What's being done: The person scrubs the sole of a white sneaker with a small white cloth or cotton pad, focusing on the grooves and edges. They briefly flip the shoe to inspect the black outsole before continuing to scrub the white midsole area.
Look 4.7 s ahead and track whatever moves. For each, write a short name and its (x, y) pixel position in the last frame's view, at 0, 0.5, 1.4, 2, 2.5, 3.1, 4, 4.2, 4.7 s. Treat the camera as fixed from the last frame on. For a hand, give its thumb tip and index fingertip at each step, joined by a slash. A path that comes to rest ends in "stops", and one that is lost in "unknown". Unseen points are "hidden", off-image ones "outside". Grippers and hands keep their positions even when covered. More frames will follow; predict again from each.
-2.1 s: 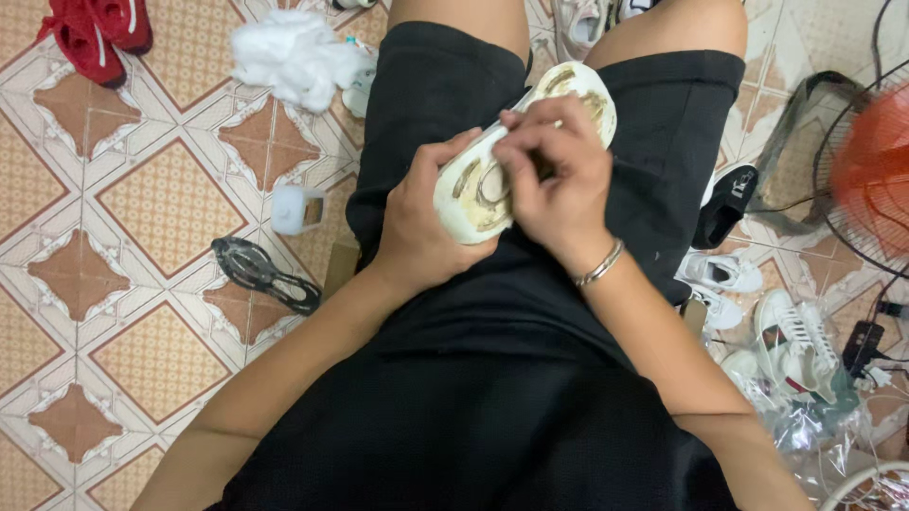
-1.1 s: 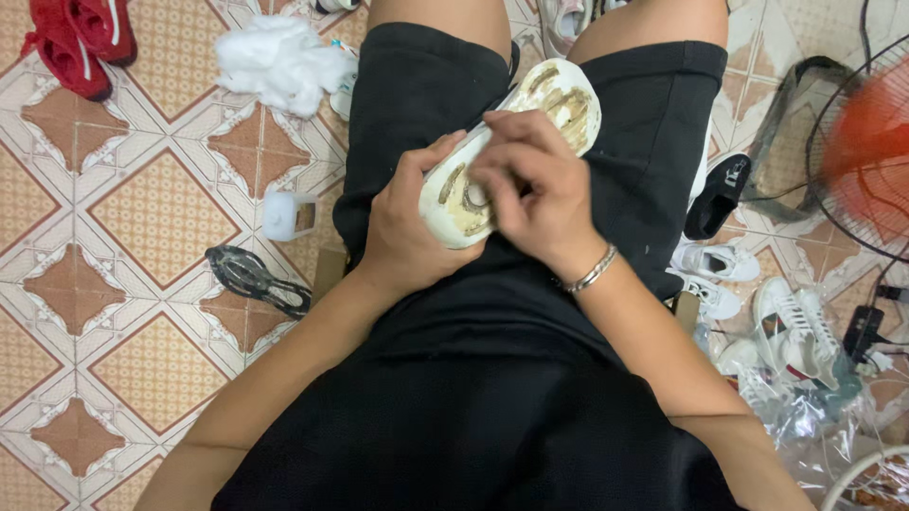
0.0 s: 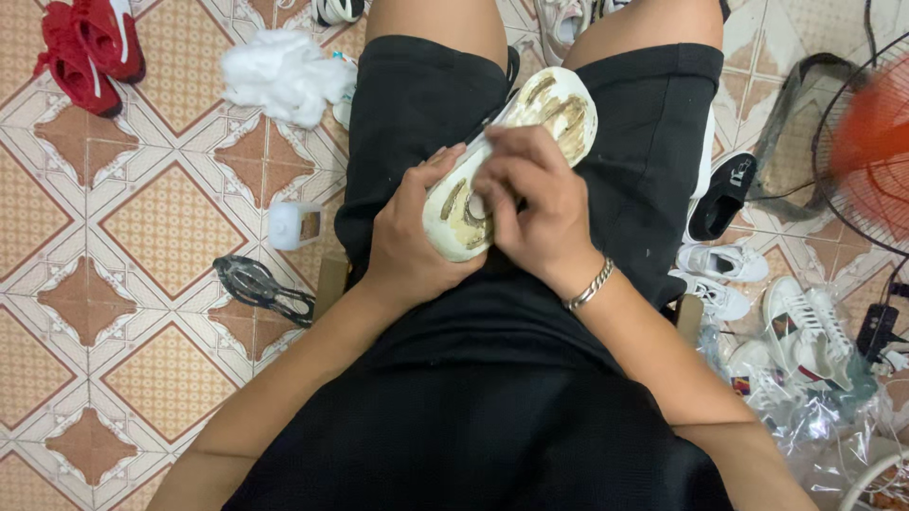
right hand: (488, 185)/(493, 180) (506, 163)/(506, 164) (519, 170)/(522, 157) (526, 160)/(522, 160) (496, 194)/(497, 193) (493, 189)/(496, 188) (507, 164)/(510, 170) (489, 192)/(493, 195) (484, 199)/(483, 195)

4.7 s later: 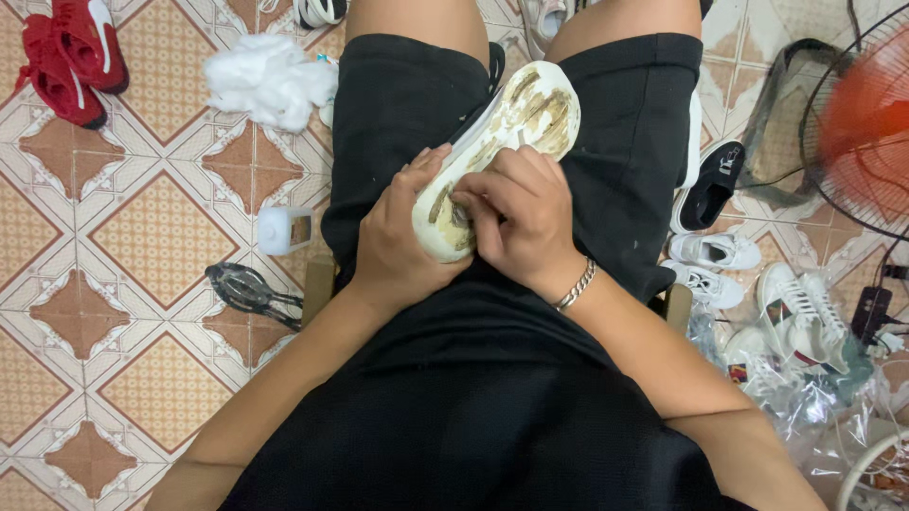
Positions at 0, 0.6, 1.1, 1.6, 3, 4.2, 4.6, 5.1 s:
right hand: (467, 196)/(466, 192) (479, 193)/(475, 190) (473, 191)/(471, 189) (466, 194)/(466, 193) (477, 199)/(466, 196) (480, 162)/(486, 165) (467, 196)/(461, 192) (465, 192)/(461, 194)

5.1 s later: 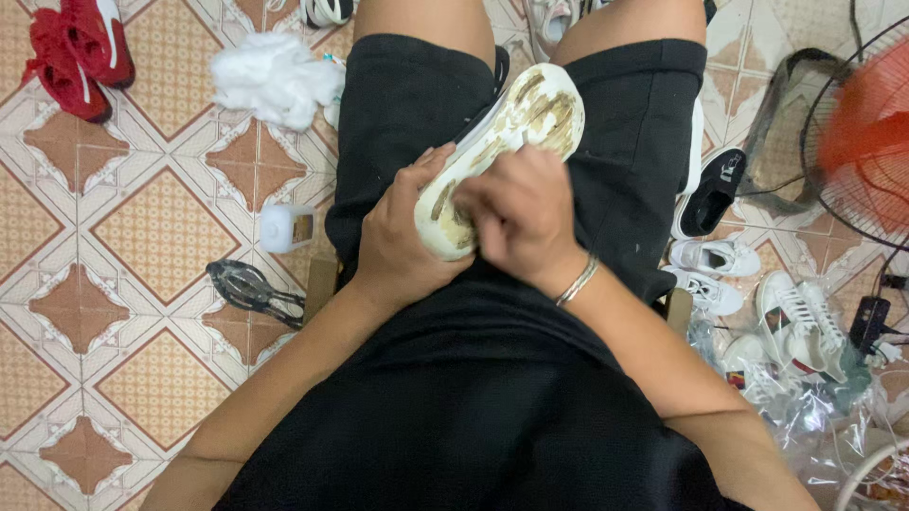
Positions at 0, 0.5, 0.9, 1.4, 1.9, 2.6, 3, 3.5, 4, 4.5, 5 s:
small white cotton pad: hidden hidden hidden hidden hidden hidden hidden (535, 138) (597, 122) (508, 136) hidden
left hand: (483, 235)/(442, 166) (481, 237)/(444, 161) (482, 233)/(441, 165) (484, 231)/(441, 158) (484, 233)/(441, 155) (480, 229)/(438, 160) (480, 229)/(438, 156) (478, 240)/(440, 150) (476, 232)/(455, 172) (476, 238)/(455, 185) (476, 238)/(455, 177)
right hand: (472, 192)/(468, 194) (488, 171)/(484, 174) (484, 192)/(472, 193) (466, 199)/(462, 196) (471, 193)/(464, 191) (472, 156)/(477, 161) (463, 198)/(455, 197) (541, 122)/(548, 127) (611, 121)/(590, 124) (511, 144)/(517, 130) (501, 138)/(509, 138)

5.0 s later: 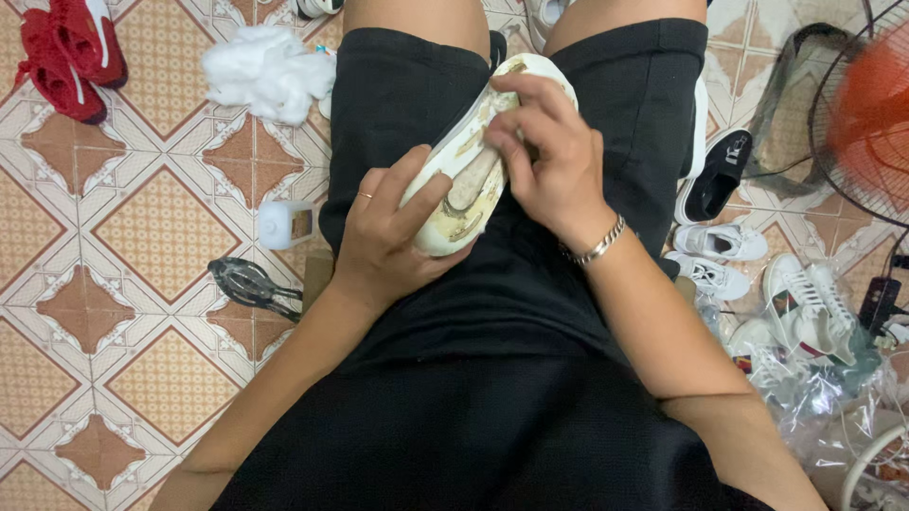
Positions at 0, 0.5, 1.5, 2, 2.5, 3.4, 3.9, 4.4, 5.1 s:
right hand: (492, 132)/(500, 131) (484, 150)/(484, 152) (499, 122)/(505, 126) (480, 145)/(488, 145) (481, 147)/(488, 147) (477, 147)/(485, 146) (471, 152)/(477, 157) (488, 129)/(496, 134) (473, 150)/(478, 152)

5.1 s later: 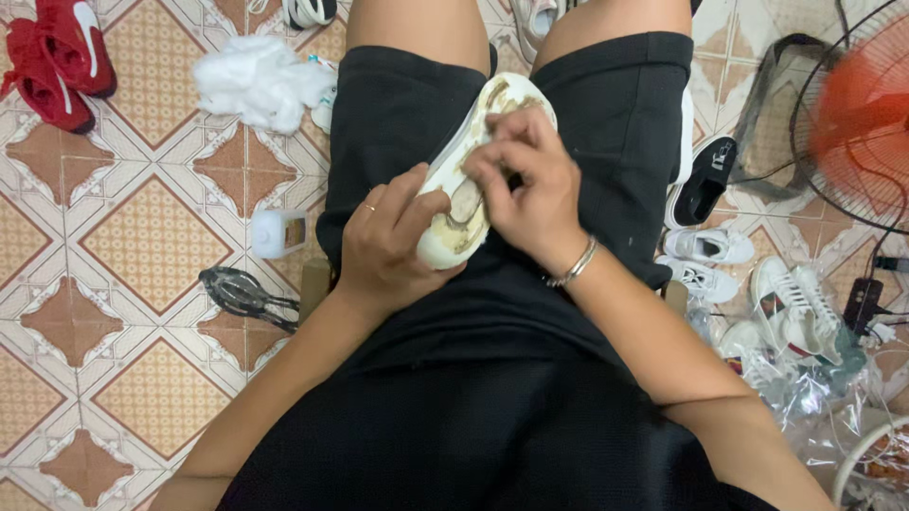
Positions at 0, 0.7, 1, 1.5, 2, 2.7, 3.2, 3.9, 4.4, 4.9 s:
small white cotton pad: hidden (554, 128) (577, 132) (476, 176) (461, 180) hidden hidden hidden hidden hidden
left hand: (463, 246)/(444, 197) (462, 254)/(450, 185) (465, 245)/(442, 191) (466, 243)/(415, 158) (465, 244)/(424, 157) stops
right hand: (473, 161)/(478, 163) (568, 119)/(554, 120) (592, 131)/(579, 138) (482, 187)/(484, 162) (459, 181)/(458, 169) (439, 150)/(442, 156) (432, 199)/(437, 195) (447, 155)/(452, 156) (439, 190)/(435, 188) (433, 212)/(432, 209)

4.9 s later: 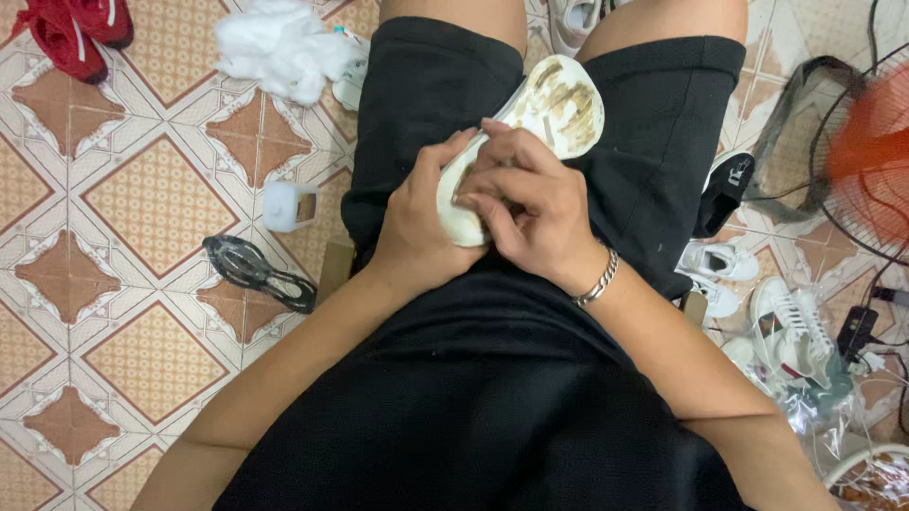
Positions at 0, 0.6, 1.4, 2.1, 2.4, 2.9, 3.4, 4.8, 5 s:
white sneaker with stained sole: (518, 148) (518, 146) (521, 143) (550, 179) (546, 173) (537, 197) (636, 178) (616, 168) (609, 176)
small white cotton pad: hidden hidden (617, 161) (679, 169) (674, 170) (656, 197) (748, 191) (684, 216) (675, 229)
left hand: (499, 222)/(465, 137) (501, 222)/(464, 142) (494, 227)/(467, 167) (508, 253)/(507, 224) (498, 241)/(501, 231) (510, 242)/(499, 146) (614, 226)/(593, 106) (601, 157)/(618, 75) (585, 157)/(608, 94)
right hand: (471, 197)/(471, 194) (470, 209)/(476, 201) (616, 167)/(623, 155) (671, 178)/(679, 165) (670, 174)/(668, 164) (626, 178)/(639, 180) (695, 161)/(736, 184) (598, 206)/(673, 206) (589, 213)/(666, 217)

